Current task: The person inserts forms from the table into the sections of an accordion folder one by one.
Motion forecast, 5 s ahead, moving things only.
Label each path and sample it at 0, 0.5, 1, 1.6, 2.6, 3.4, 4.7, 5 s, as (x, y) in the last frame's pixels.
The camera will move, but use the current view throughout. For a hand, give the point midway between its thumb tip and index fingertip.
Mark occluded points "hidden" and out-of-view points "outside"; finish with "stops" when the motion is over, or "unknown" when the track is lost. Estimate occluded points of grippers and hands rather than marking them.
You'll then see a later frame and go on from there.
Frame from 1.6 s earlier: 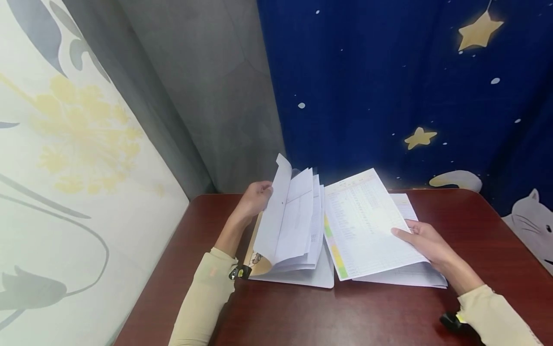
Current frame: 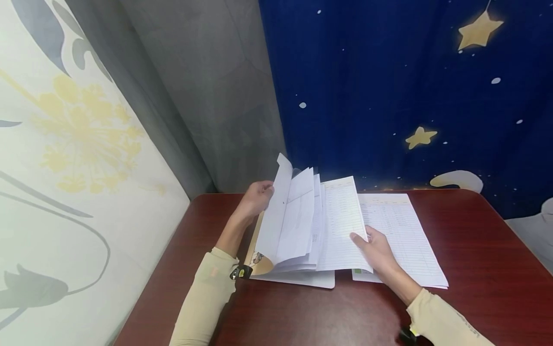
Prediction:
printed form with colored stripe: (336, 227) (333, 228) (329, 227) (323, 228) hidden hidden hidden hidden
right hand: (348, 231) (338, 232) (327, 237) (315, 239) (314, 246) (341, 246) (422, 241) (422, 248)

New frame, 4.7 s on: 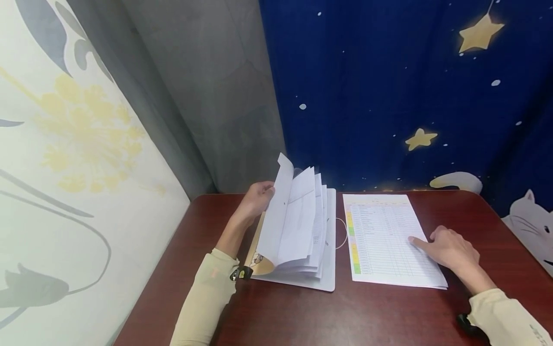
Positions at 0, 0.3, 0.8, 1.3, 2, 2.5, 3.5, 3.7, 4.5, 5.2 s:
printed form with colored stripe: (390, 239) (390, 239) (392, 239) (395, 239) (401, 238) (397, 226) (371, 211) (368, 209) (365, 213) (348, 222)
right hand: (421, 242) (421, 249) (421, 249) (425, 247) (434, 245) (431, 238) (405, 225) (402, 223) (400, 227) (379, 234)

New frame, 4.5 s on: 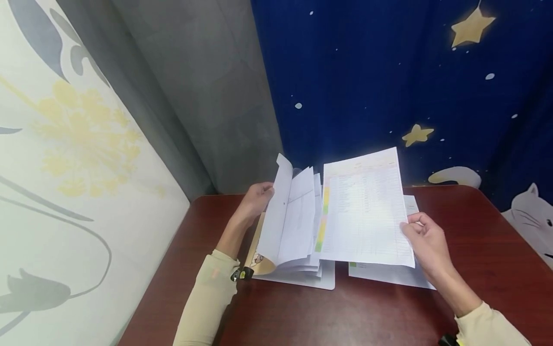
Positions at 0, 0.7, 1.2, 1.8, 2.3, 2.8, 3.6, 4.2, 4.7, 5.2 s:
printed form with colored stripe: (363, 210) (346, 219) (334, 218) (332, 216) (328, 218) (324, 218) (318, 221) hidden hidden hidden
right hand: (398, 223) (378, 230) (360, 227) (356, 225) (344, 228) (326, 232) (314, 231) (312, 232) (318, 223) (349, 223)

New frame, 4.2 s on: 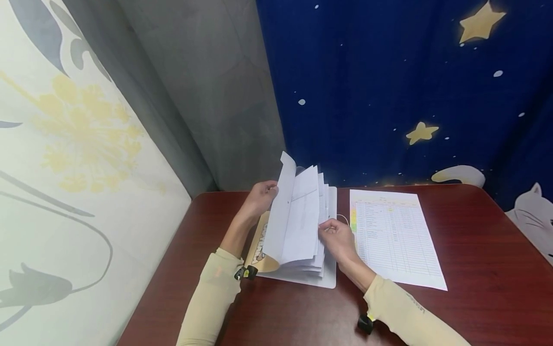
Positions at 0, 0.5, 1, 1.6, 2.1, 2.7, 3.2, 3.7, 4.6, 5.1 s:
printed form with colored stripe: (394, 236) (394, 236) (394, 236) (394, 236) (394, 236) (394, 238) (394, 238) (395, 239) (393, 226) (383, 217)
right hand: (314, 230) (321, 221) (352, 222) (395, 228) (417, 232) (418, 238) (418, 237) (416, 234) (416, 227) (407, 219)

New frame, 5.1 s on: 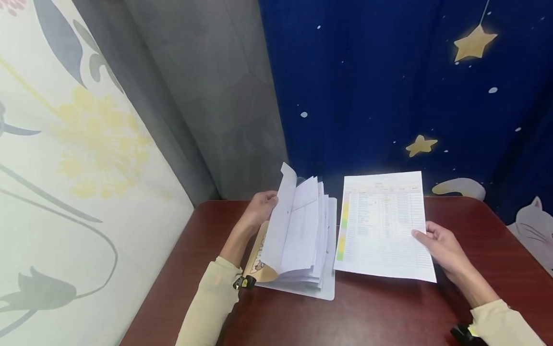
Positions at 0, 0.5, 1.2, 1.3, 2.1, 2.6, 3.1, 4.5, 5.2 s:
printed form with colored stripe: (384, 226) (374, 220) (366, 228) (364, 231) (342, 236) (336, 235) (330, 232) (325, 235) hidden
right hand: (408, 229) (398, 225) (386, 233) (383, 235) (357, 237) (342, 236) (333, 236) (313, 239) (314, 240)

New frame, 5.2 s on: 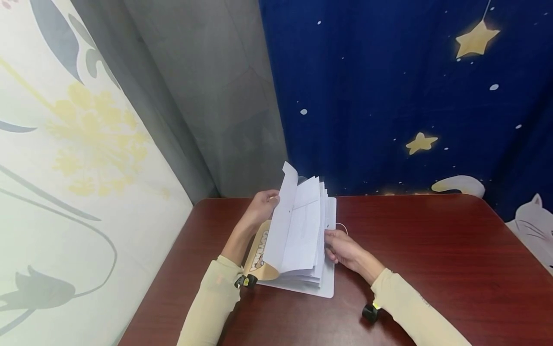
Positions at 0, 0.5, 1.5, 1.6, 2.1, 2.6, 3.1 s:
left hand: (276, 195) (278, 197) (306, 210) (309, 211) (317, 217) (323, 226) (331, 232)
right hand: (314, 239) (326, 234) (339, 239) (340, 241) (347, 245) (347, 250) (349, 251)

